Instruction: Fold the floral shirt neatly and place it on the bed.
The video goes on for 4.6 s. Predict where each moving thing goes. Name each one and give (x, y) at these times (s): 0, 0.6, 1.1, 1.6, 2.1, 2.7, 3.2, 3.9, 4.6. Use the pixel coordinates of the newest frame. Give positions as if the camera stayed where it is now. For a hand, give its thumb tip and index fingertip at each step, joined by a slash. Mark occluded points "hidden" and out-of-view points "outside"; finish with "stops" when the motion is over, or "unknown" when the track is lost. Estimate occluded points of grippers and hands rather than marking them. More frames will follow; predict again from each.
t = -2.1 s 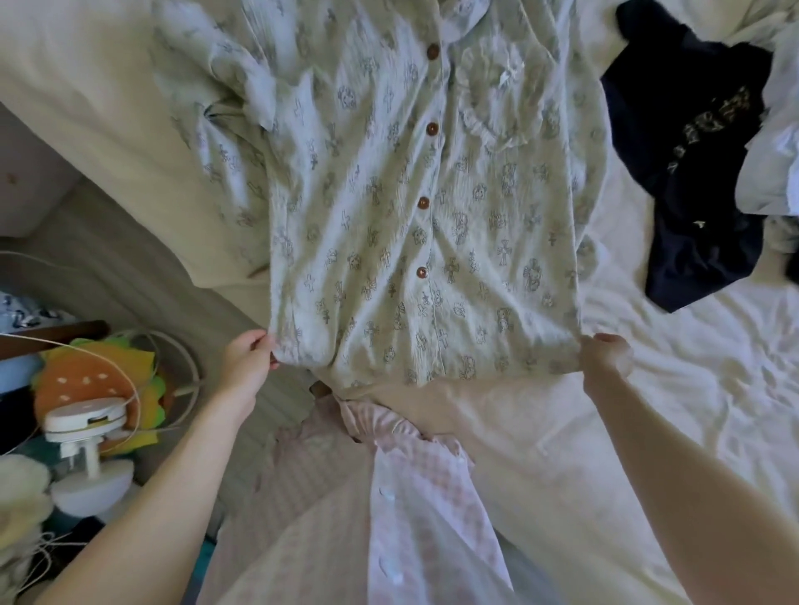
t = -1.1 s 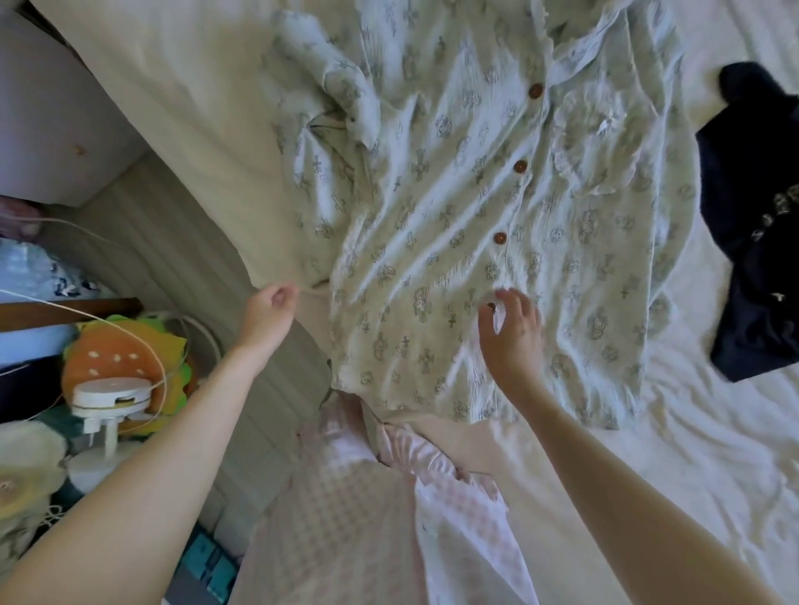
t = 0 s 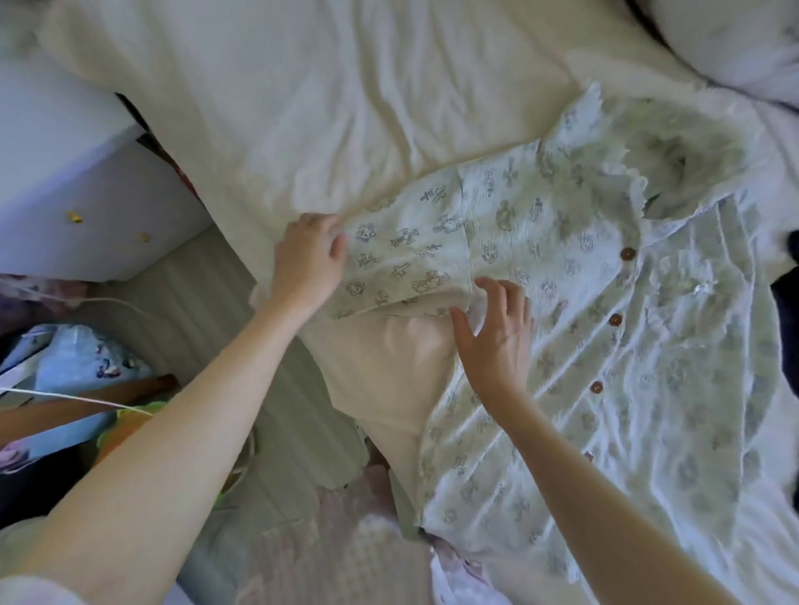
pale green floral shirt: (593, 324) (579, 315) (581, 314) (583, 326) (582, 346) (583, 345) (622, 371) (594, 356) (610, 363)
left hand: (339, 229)/(335, 214) (379, 130)/(380, 133) (421, 369)/(420, 370) (417, 396)/(418, 400) (411, 491)/(398, 477) (585, 518)/(601, 464) (591, 500)/(596, 461) (595, 429)/(581, 430) (544, 354)/(550, 364)
right hand: (454, 308)/(479, 284) (451, 298)/(444, 286) (477, 420)/(482, 395) (477, 466)/(482, 432) (577, 536)/(571, 511) (727, 505)/(708, 508) outside (707, 445)/(697, 433) (671, 371)/(644, 370)

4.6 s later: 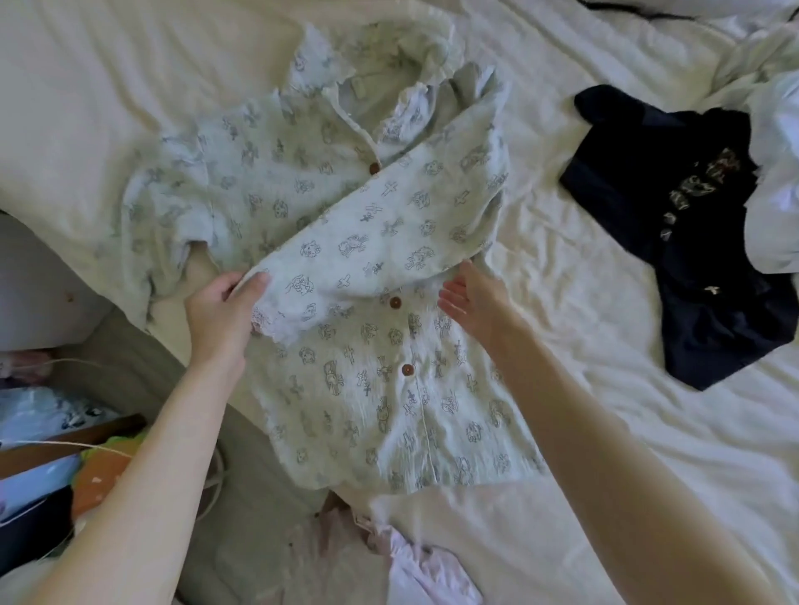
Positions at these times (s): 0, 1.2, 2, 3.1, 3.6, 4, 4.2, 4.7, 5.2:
pale green floral shirt: (368, 268) (381, 261) (395, 256) (391, 251) (410, 245) (406, 244) (398, 248) (389, 249) (375, 253)
left hand: (266, 271)/(264, 277) (450, 179)/(460, 142) (488, 253)/(498, 215) (469, 124)/(478, 99) (506, 56)/(503, 69) (472, 128)/(467, 104) (441, 145)/(438, 130) (377, 198)/(369, 189) (289, 285)/(281, 301)
right hand: (457, 262)/(447, 272) (543, 178)/(537, 178) (552, 254)/(543, 272) (529, 191)/(526, 181) (538, 191)/(533, 192) (510, 218)/(532, 199) (536, 214)/(535, 211) (449, 270)/(447, 279) (397, 266)/(393, 273)

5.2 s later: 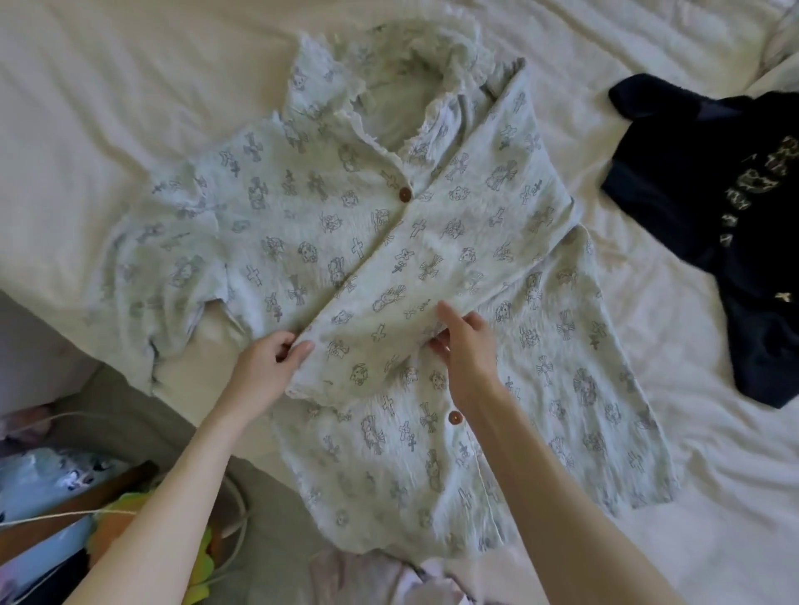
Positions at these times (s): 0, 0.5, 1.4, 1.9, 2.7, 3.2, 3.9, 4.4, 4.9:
pale green floral shirt: (406, 293) (400, 307) (357, 306) (278, 342) (396, 317) (405, 311) (428, 320) (413, 321) (350, 289)
left hand: (311, 339)/(305, 359) (269, 370)/(275, 362) (96, 359)/(107, 365) (179, 333)/(191, 335) (433, 396)/(432, 380) (379, 423)/(390, 360) (385, 398)/(391, 354) (252, 316)/(226, 291) (216, 307)/(209, 300)
right hand: (434, 308)/(429, 315) (372, 398)/(374, 402) (292, 369)/(323, 319) (352, 357)/(371, 329) (500, 394)/(473, 396) (492, 374)/(492, 382) (571, 348)/(593, 324) (318, 217)/(336, 200) (221, 153)/(222, 154)

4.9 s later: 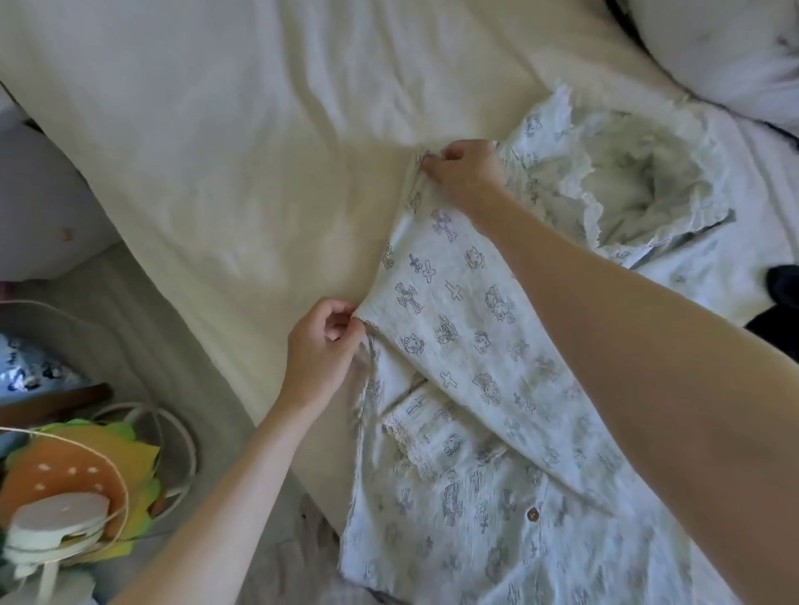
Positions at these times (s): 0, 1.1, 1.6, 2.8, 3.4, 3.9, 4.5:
pale green floral shirt: (524, 374) (536, 361) (543, 350) (530, 397) (553, 451) (586, 578) (645, 495)
left hand: (358, 320)/(363, 315) (567, 168)/(553, 176) (581, 182)/(581, 170) (371, 527)/(338, 502) outside outside (383, 428)/(397, 439)
right hand: (426, 161)/(443, 172) (686, 190)/(703, 197) (647, 189)/(620, 203) (666, 576)/(685, 562) outside outside outside

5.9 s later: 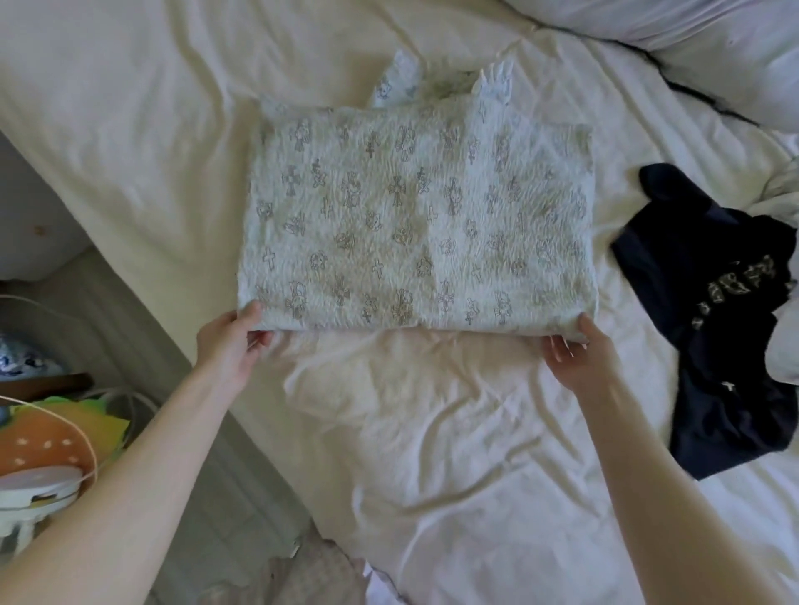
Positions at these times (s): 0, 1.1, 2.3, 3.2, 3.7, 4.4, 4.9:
pale green floral shirt: (418, 218) (437, 333) (499, 326) (482, 425) (476, 351) stops
left hand: (260, 305)/(262, 313) (288, 397)/(281, 406) (419, 414)/(406, 389) (376, 489)/(379, 499) (422, 324)/(400, 290) (460, 349)/(460, 305) (406, 319)/(398, 321)
right hand: (571, 312)/(563, 318) (418, 420)/(409, 392) (563, 418)/(548, 425) (560, 524)/(574, 549) (533, 340)/(543, 312) (485, 362)/(501, 326) (548, 356)/(544, 366)

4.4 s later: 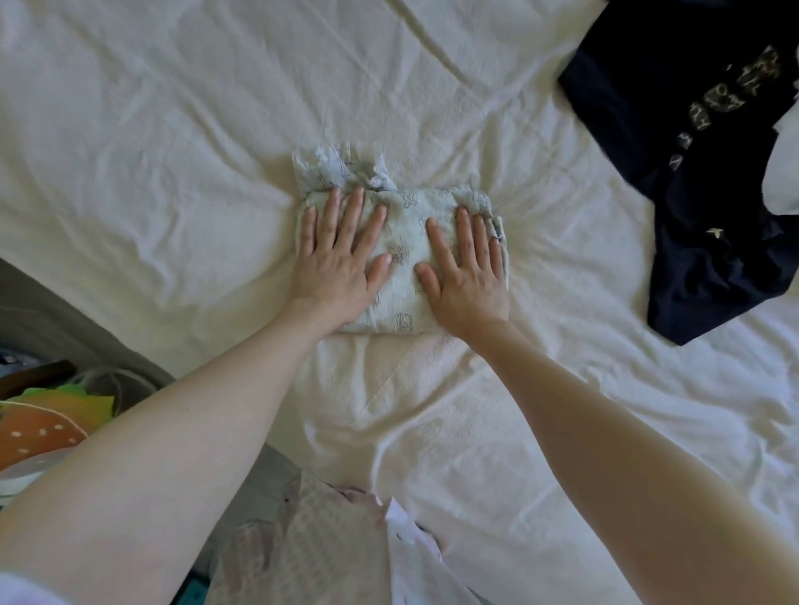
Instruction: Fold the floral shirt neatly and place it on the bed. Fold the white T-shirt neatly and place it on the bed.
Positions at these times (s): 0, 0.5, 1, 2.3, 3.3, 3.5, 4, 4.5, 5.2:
pale green floral shirt: (399, 256) (400, 250) (404, 262) outside outside outside outside outside outside
left hand: (386, 255)/(375, 202) (306, 231)/(307, 237) (322, 255)/(315, 260) outside outside outside outside outside (641, 384)/(660, 319)
right hand: (420, 264)/(435, 218) (489, 241)/(490, 255) (483, 274)/(492, 273) outside outside outside outside outside outside

